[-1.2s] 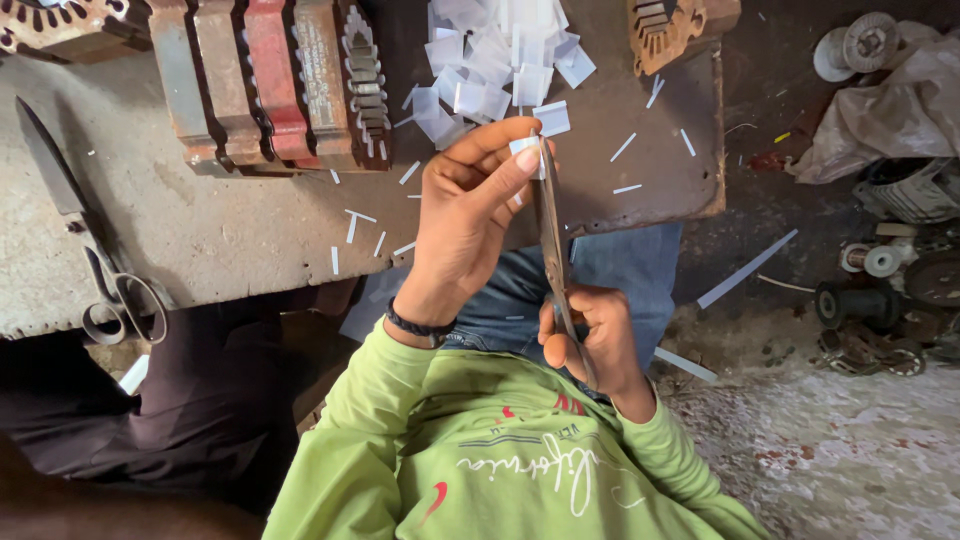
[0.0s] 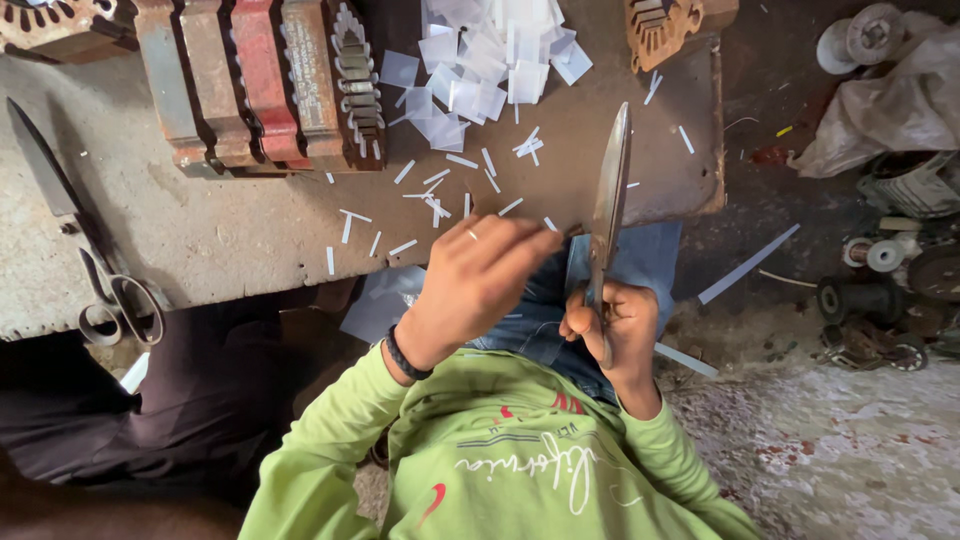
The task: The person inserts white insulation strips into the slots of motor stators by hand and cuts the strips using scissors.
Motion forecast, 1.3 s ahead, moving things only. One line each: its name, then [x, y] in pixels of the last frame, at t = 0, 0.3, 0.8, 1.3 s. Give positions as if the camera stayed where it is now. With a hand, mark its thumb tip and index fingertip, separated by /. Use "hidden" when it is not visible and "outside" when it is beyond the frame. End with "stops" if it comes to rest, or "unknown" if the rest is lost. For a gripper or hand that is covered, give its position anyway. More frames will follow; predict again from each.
large rusty scissors: [603, 240] [571, 251] [544, 270] [554, 263]
left hand: [531, 263]/[554, 230] [492, 156]/[509, 131] [488, 140]/[496, 102] [526, 156]/[529, 122]
right hand: [570, 301]/[573, 316] [543, 327]/[558, 327] [544, 363]/[546, 336] [533, 333]/[553, 331]

